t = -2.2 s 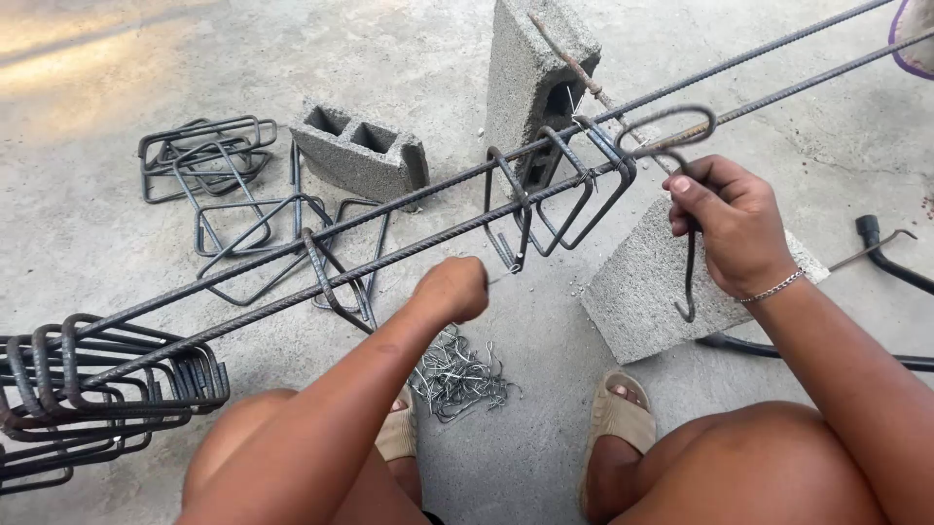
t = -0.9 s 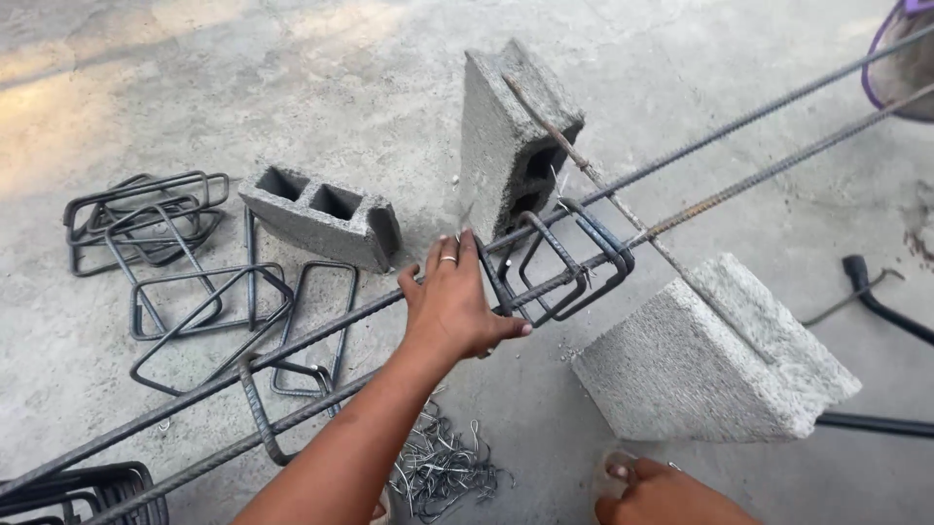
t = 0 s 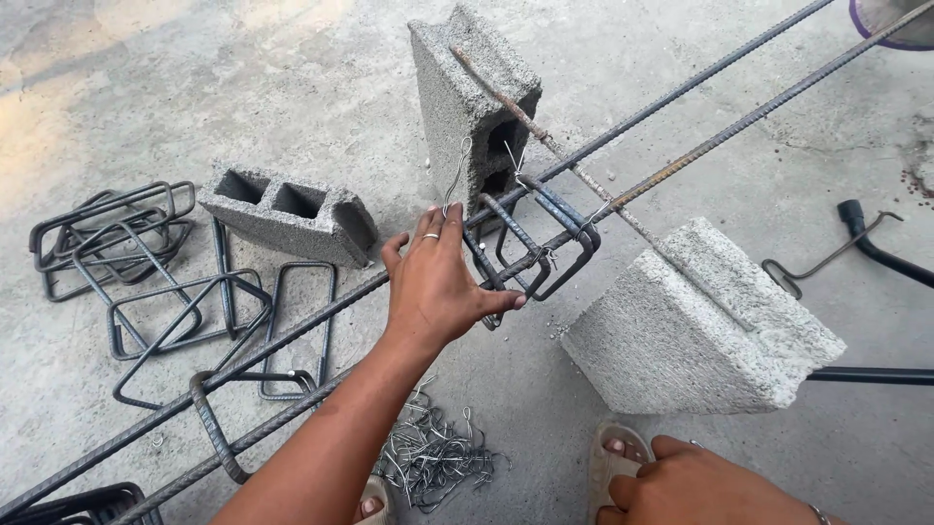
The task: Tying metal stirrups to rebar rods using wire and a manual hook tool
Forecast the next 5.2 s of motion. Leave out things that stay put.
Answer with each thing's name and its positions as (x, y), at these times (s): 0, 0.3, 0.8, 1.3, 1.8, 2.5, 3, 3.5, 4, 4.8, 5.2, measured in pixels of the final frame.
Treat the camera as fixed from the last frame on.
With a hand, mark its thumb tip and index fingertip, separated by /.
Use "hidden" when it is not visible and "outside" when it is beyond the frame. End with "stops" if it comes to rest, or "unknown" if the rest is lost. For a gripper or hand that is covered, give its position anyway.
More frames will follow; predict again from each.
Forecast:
steel tying hook with loop handle: hidden hidden hidden hidden (873, 230) (679, 246) (684, 211) (669, 194) (709, 221) (782, 350) (683, 236)
thin tie wire: (452, 187) (457, 179) (459, 177) (458, 179) (498, 358) (458, 340) (471, 326) (477, 312) (491, 305) (472, 340) (475, 336)
rectangular steel stirrup: (490, 273) (487, 277) (491, 276) (483, 289) (476, 287) (476, 287) (471, 286) (482, 280) (477, 279) (470, 301) (481, 299)
left hand: (525, 309)/(456, 206) (524, 307)/(456, 205) (525, 306)/(455, 208) (518, 292)/(452, 205) (452, 393)/(470, 367) (440, 371)/(443, 361) (475, 336)/(480, 316) (483, 323)/(479, 298) (490, 314)/(509, 317) (471, 356)/(475, 360) (478, 349)/(483, 345)
right hand: outside/(633, 519) outside/(622, 508) outside/(612, 523) outside (843, 373)/(790, 246) (783, 160)/(654, 174) (818, 113)/(709, 119) (773, 119)/(687, 119) (870, 147)/(720, 134) (922, 283)/(780, 282) (763, 135)/(705, 159)

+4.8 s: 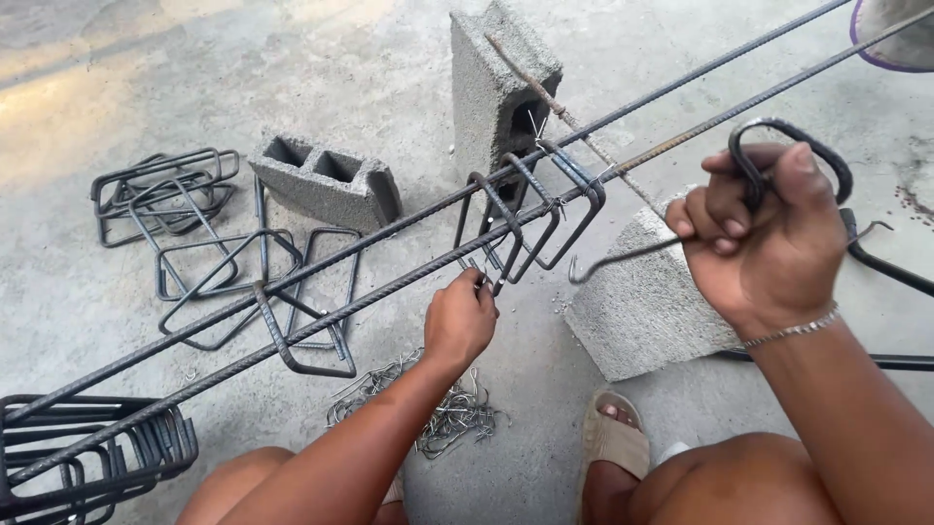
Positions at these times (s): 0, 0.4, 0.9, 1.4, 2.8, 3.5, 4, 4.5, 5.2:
steel tying hook with loop handle: (722, 216) (667, 167) (552, 258) (559, 264) (701, 181) (692, 127) (666, 123) (606, 141) (650, 143)
thin tie wire: (486, 277) (488, 274) (507, 306) (513, 289) (492, 270) (517, 239) (518, 242) (519, 217) (531, 213)
rectangular steel stirrup: (489, 230) (498, 230) (489, 226) (489, 226) (495, 225) (504, 213) (504, 217) (488, 212) (507, 210)
left hand: (484, 289)/(487, 296) (490, 283)/(494, 285) (474, 342)/(472, 352) (491, 320)/(489, 334) (478, 264)/(495, 256) (526, 275)/(528, 265) (518, 281)/(530, 275) (534, 259)/(535, 264) (533, 252)/(536, 262)
right hand: (809, 148)/(724, 167) (730, 83)/(686, 102) (535, 281)/(532, 271) (539, 290)/(547, 283) (767, 85)/(690, 133) (794, 52)/(705, 69) (766, 48)/(681, 67) (623, 110)/(598, 123) (715, 80)/(652, 86)

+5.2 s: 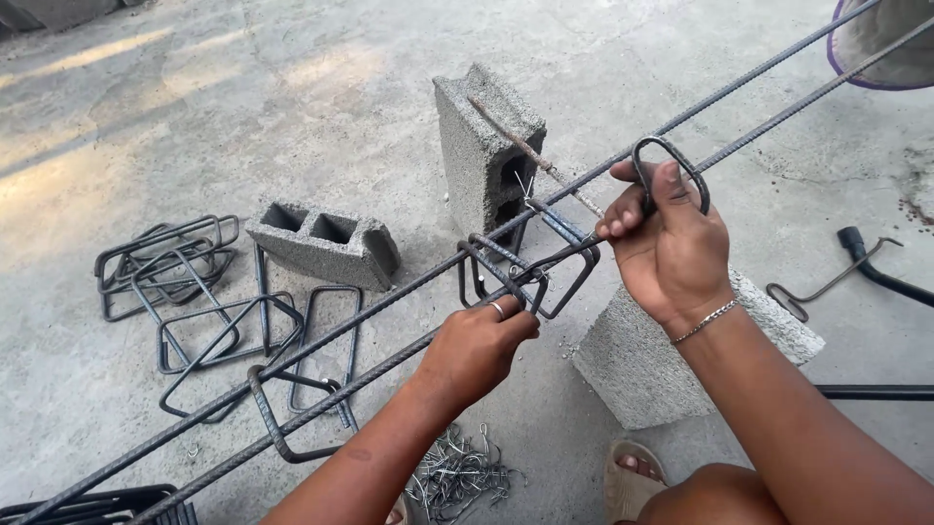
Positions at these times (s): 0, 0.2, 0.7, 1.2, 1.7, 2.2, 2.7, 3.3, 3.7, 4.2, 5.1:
steel tying hook with loop handle: (625, 219) (632, 221) (625, 223) (630, 213) (624, 219) (631, 211) (617, 233) (802, 258) (827, 268) (799, 269) (712, 228)
thin tie wire: (520, 283) (514, 279) hidden hidden hidden hidden hidden hidden hidden hidden (514, 320)
rectangular steel stirrup: (496, 280) (490, 280) (480, 288) (486, 288) (488, 289) (484, 293) (499, 300) (497, 297) (499, 299) (495, 301) (497, 291)
left hand: (526, 322)/(530, 331) (522, 333)/(526, 341) (529, 341)/(529, 343) (522, 341)/(519, 340) (522, 346)/(516, 344) (520, 338)/(512, 336) (492, 261)/(493, 237) (543, 303)/(501, 204) (544, 295)/(501, 211) (553, 291)/(511, 195) (499, 322)/(511, 312)
right hand: (678, 159)/(620, 165) (703, 158)/(642, 162) (693, 156)/(659, 162) (709, 151)/(685, 152) (691, 150)/(669, 144) (676, 147)/(653, 124) (646, 192)/(617, 155) (900, 195)/(877, 153) outside/(913, 158) (893, 210)/(859, 160) (797, 162)/(759, 122)

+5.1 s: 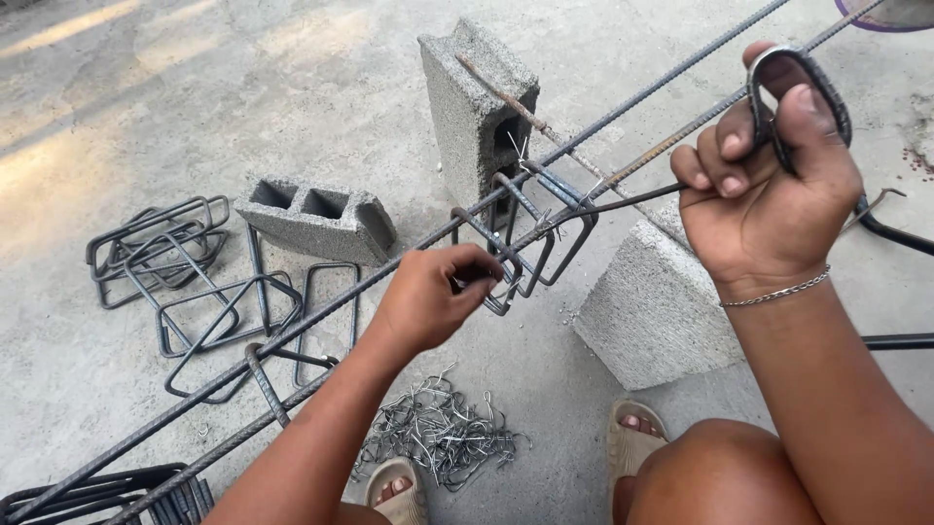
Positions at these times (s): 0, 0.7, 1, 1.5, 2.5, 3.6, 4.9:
steel tying hook with loop handle: (708, 175) (653, 179) (636, 175) (632, 191) (521, 340) (494, 344) (530, 406)
thin tie wire: (504, 284) (509, 258) (505, 260) hidden hidden hidden hidden
left hand: (489, 287)/(500, 277) (517, 304)/(515, 305) (521, 309)/(517, 313) (520, 308)/(517, 307) (521, 223)/(520, 216) (512, 214)/(514, 202) (522, 266)/(476, 196)
right hand: (801, 95)/(760, 53) (719, 104)/(689, 81) (689, 112)/(665, 87) (663, 160)/(658, 129) (482, 453)/(456, 441) (471, 417)/(487, 429) (504, 455)/(504, 438)

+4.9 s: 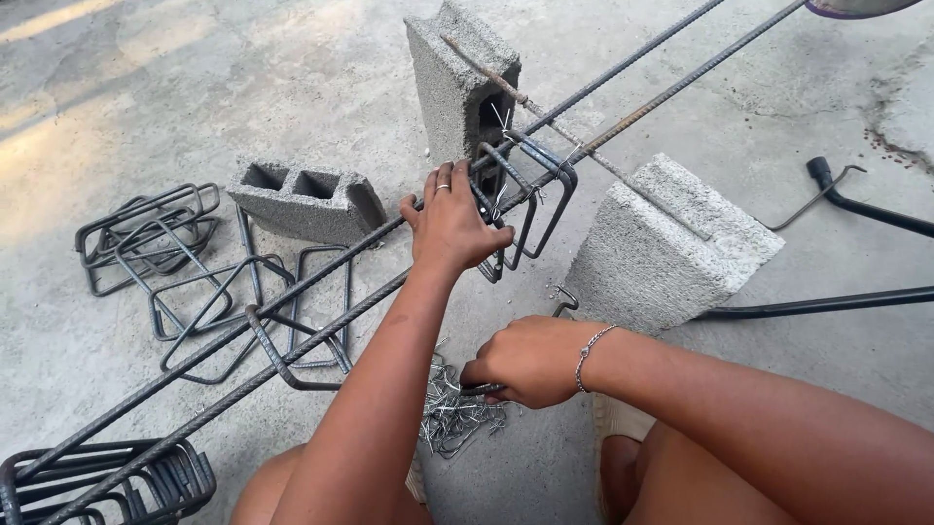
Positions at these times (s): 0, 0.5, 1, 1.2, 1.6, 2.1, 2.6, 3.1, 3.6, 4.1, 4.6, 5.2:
steel tying hook with loop handle: (518, 354) (545, 345) (564, 340) (583, 337) (595, 328) (596, 340) (525, 367) (425, 312) (386, 306) (356, 276) (350, 283) (338, 299)
rectangular steel stirrup: (487, 233) (486, 232) (484, 229) (476, 238) (466, 224) stops
rectangular steel stirrup: (295, 347) (295, 347) (295, 347) (295, 347) (304, 344) (320, 351) (234, 379) stops
left hand: (510, 230)/(464, 165) (512, 233)/(462, 163) (508, 234)/(463, 165) (461, 228)/(450, 192) (298, 305)/(293, 275) (361, 355)/(343, 293) (445, 394)/(438, 337) (351, 265)/(353, 267) (316, 287)/(318, 292) (339, 346)/(347, 347) (347, 336)/(354, 340) (359, 335)/(354, 327)
right hand: (494, 399)/(494, 385) (514, 395)/(513, 379) (551, 379)/(525, 360) (554, 361)/(556, 345) (559, 341)/(559, 339) (548, 372)/(555, 353) (497, 380)/(500, 380) (483, 389)/(455, 317) (429, 346)/(407, 310) (404, 295)/(391, 269) (388, 296)/(384, 276) (378, 315)/(376, 310)

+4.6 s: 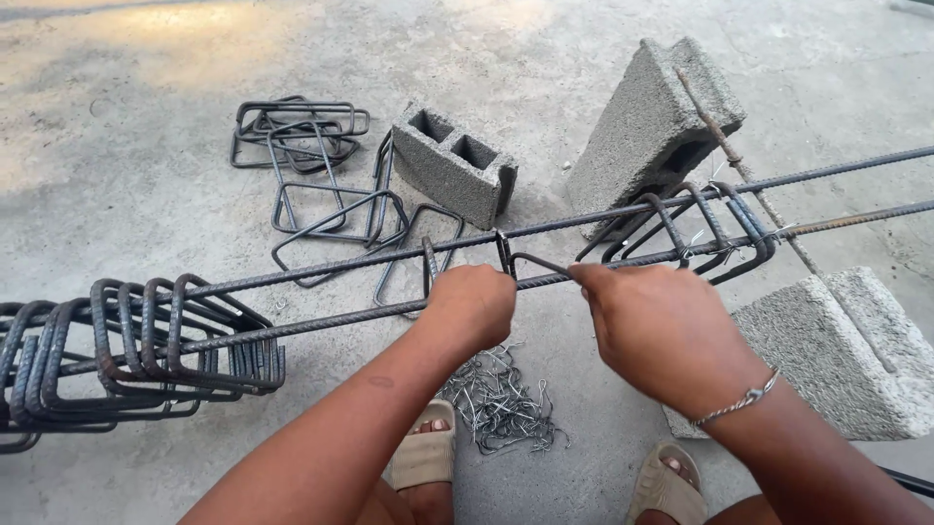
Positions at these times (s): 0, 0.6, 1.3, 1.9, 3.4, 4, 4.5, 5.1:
steel tying hook with loop handle: (552, 265) (532, 274) (520, 332) (523, 324) (516, 294) (521, 281) (768, 249) (737, 233)
rectangular steel stirrup: (432, 284) (432, 284) (432, 284) (432, 284) (432, 284) (427, 333) (450, 294) (606, 236)
left hand: (484, 309)/(484, 317) (489, 314)/(482, 303) (492, 309)/(484, 296) (488, 317)/(479, 290) (471, 307)/(468, 267) (406, 273)/(390, 247) (462, 323)/(457, 281) (598, 275)/(596, 248)
right hand: (593, 295)/(584, 273) (569, 308)/(560, 302) (537, 368)/(532, 341) (552, 369)/(542, 340) (553, 357)/(549, 314) (580, 338)/(562, 319) (845, 373)/(819, 332) (855, 353)/(829, 304)

